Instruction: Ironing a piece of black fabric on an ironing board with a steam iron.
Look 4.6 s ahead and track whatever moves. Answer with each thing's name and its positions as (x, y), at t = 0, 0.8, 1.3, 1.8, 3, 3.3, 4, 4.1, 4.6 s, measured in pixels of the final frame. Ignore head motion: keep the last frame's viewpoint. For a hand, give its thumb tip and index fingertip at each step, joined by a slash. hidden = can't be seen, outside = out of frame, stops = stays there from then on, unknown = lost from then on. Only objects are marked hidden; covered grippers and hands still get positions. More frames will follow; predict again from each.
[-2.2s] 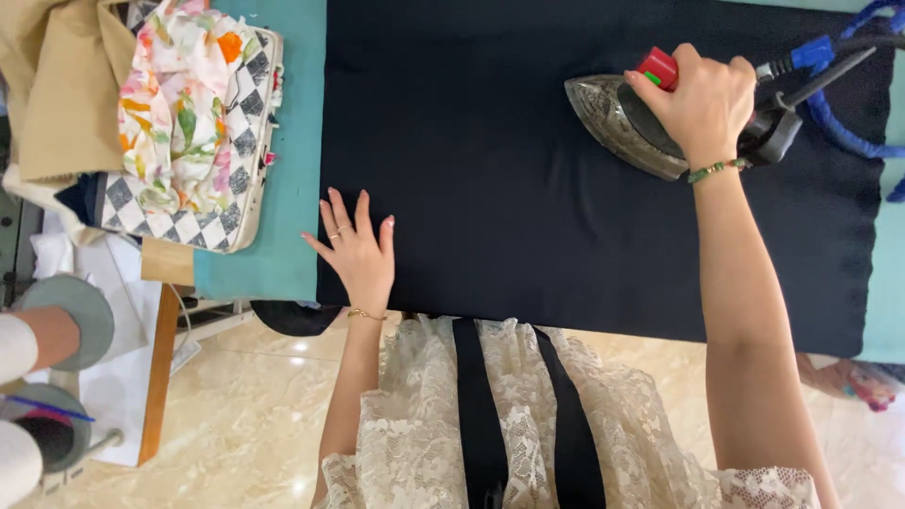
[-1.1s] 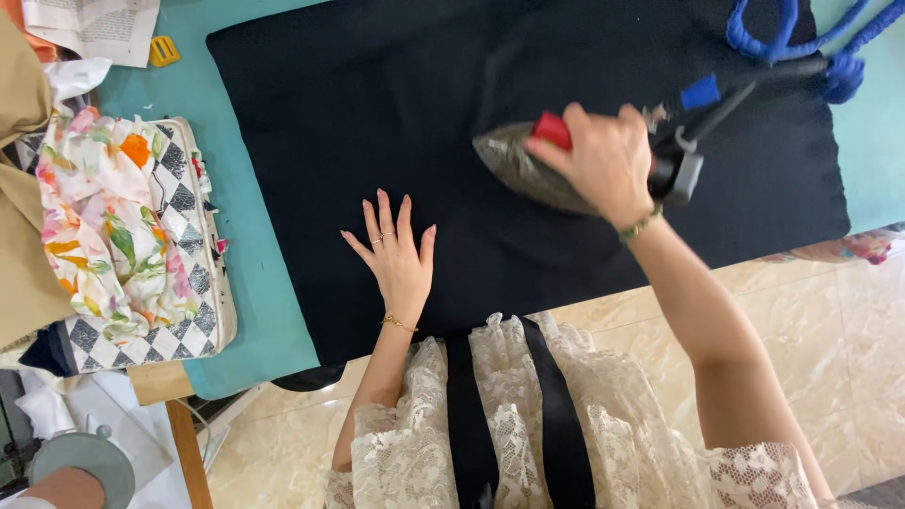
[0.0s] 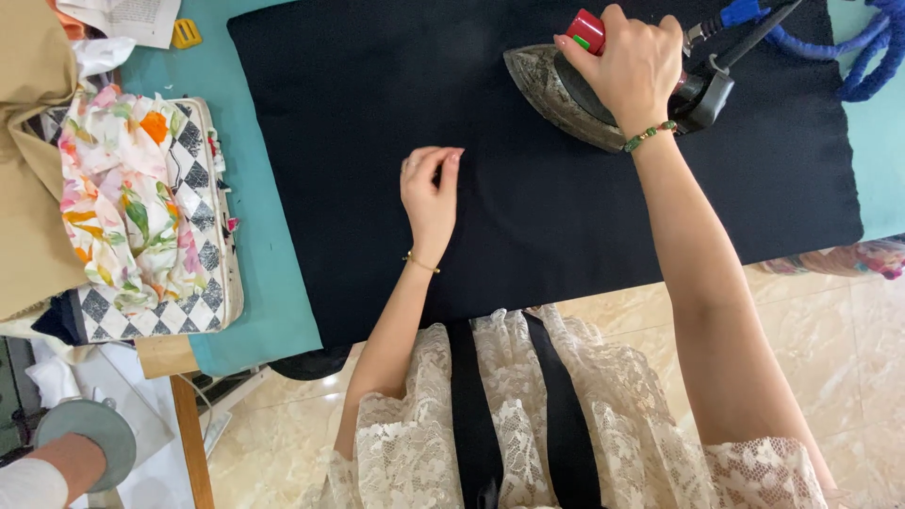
steam iron with red handle: (615, 91) (616, 88) (614, 85) (616, 127) hidden hidden (611, 45) (610, 21) outside
left hand: (460, 155)/(459, 149) (477, 175)/(469, 180) (504, 207)/(481, 161) (508, 203)/(487, 156) (525, 190)/(501, 151) (519, 177)/(491, 139) (521, 174)/(487, 132) stops
right hand: (562, 43)/(613, 50) (562, 40)/(612, 44) (562, 35)/(606, 27) (561, 100)/(612, 101) unknown

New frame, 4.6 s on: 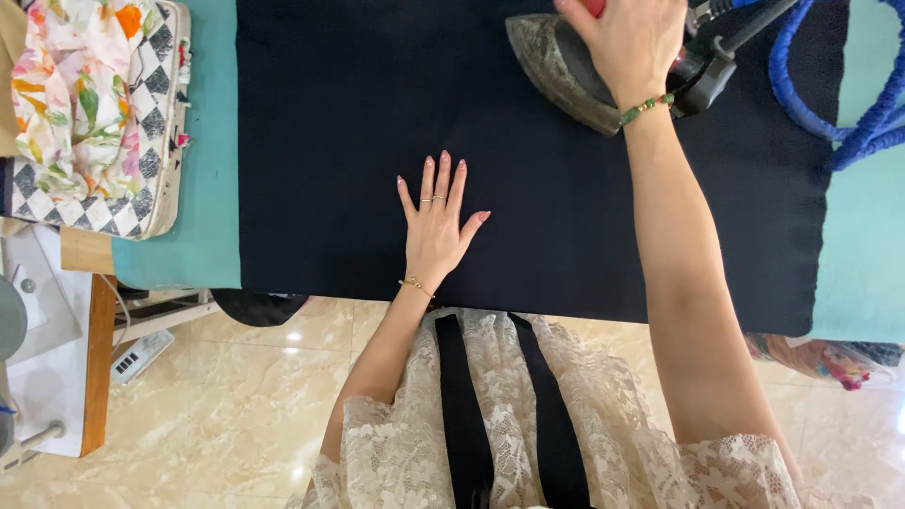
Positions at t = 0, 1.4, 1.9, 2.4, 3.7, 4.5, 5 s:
steam iron with red handle: (614, 65) hidden (629, 52) hidden (531, 147) (474, 244) (445, 150)
left hand: (489, 214)/(461, 164) (484, 203)/(478, 189) (484, 203)/(478, 188) (482, 199)/(476, 181) (308, 230)/(295, 223) (305, 217)/(294, 223) (302, 219)/(291, 223)

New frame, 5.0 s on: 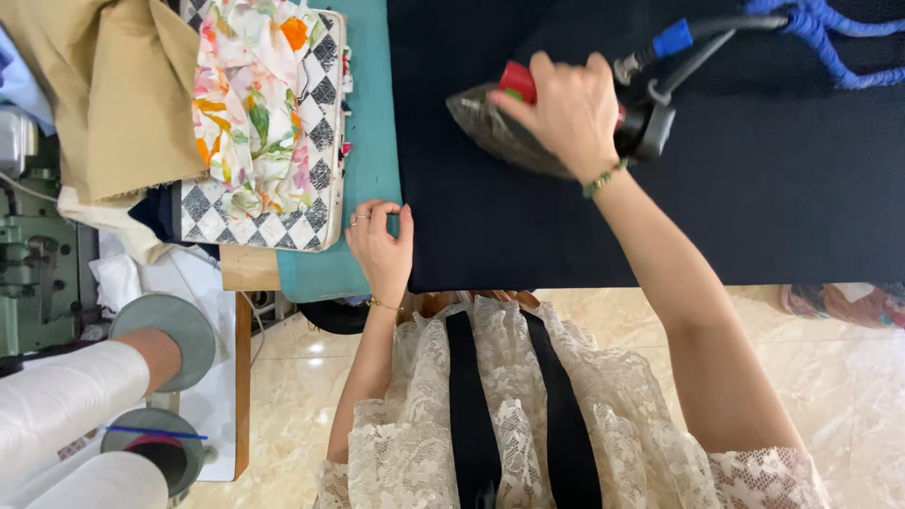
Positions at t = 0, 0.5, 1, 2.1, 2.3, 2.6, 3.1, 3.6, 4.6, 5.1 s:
steam iron with red handle: (557, 126) (531, 149) (527, 170) (518, 158) (503, 100) (493, 49) (503, 68) (528, 121) outside outside
left hand: (405, 208)/(396, 213) (403, 208)/(389, 201) (400, 205)/(389, 195) (394, 200)/(382, 190) (395, 200)/(385, 189) (393, 197)/(385, 187) (395, 195)/(388, 184) (400, 195)/(395, 187) (402, 191)/(398, 185) (401, 188)/(398, 182)
right hand: (490, 99)/(544, 89) (462, 138)/(515, 121) (453, 168)/(504, 145) (448, 147)/(500, 134) (429, 62)/(484, 60) (411, 0)/outside (426, 27)/(482, 21) (454, 97)/(512, 91) outside outside

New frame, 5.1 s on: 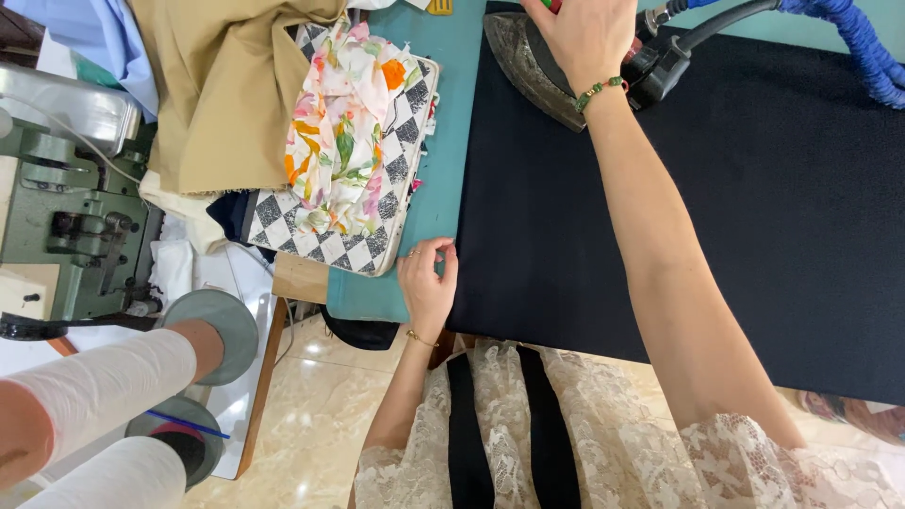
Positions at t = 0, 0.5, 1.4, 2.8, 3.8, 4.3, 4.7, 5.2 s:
steam iron with red handle: (581, 62) (585, 129) (594, 266) (596, 221) (603, 163) (606, 176) (608, 186) (611, 197)
left hand: (452, 248)/(449, 242) (454, 244)/(451, 238) (454, 252)/(452, 249) (467, 263)/(459, 252) stops

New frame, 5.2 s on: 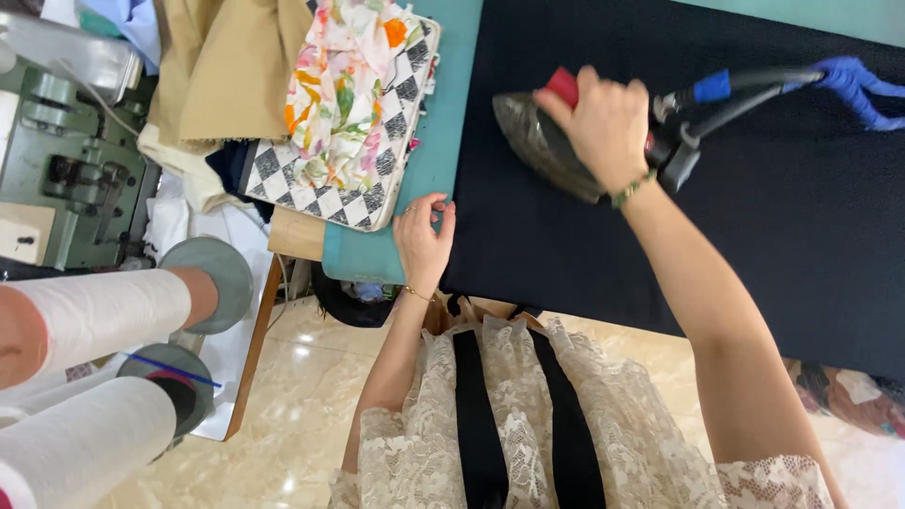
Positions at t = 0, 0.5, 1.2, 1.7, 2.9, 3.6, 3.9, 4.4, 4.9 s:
steam iron with red handle: (591, 141) (653, 281) (684, 122) (699, 56) (707, 54) (722, 63) (720, 51) (672, 138) (668, 253)
left hand: (451, 206)/(444, 198) (466, 214)/(459, 208) (604, 259)/(591, 213) (597, 249)/(587, 214) (585, 234)/(576, 211) (564, 231)/(551, 210) (561, 234)/(549, 213) (574, 229)/(568, 211) (578, 230)/(574, 226)
right hand: (534, 99)/(583, 99) (594, 268)/(643, 263) (625, 79)/(679, 84) (656, 7)/(699, 6) outside (678, 17)/(722, 16) (678, 4)/(721, 2) (613, 99)/(669, 99) (605, 238)/(656, 233)

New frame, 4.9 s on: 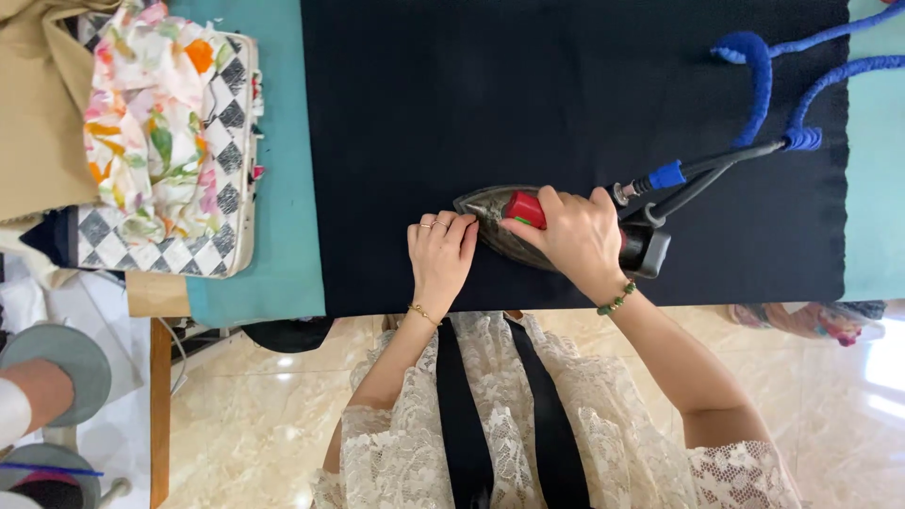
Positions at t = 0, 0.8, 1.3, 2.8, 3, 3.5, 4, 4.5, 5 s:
steam iron with red handle: (561, 229) (570, 34) outside (612, 8) (605, 6) (569, 52) (543, 25) (483, 138) (403, 63)
left hand: (476, 222)/(471, 218) (489, 234)/(483, 221) (568, 258)/(561, 205) (557, 241)/(557, 219) (551, 238)/(550, 217) (455, 207)/(438, 191) (376, 215)/(366, 212) (304, 233)/(287, 229) (312, 241)/(306, 240)
right hand: (500, 226)/(547, 211) outside outside outside outside (502, 29)/(554, 14) outside (405, 136)/(461, 117) (313, 26)/(366, 5)

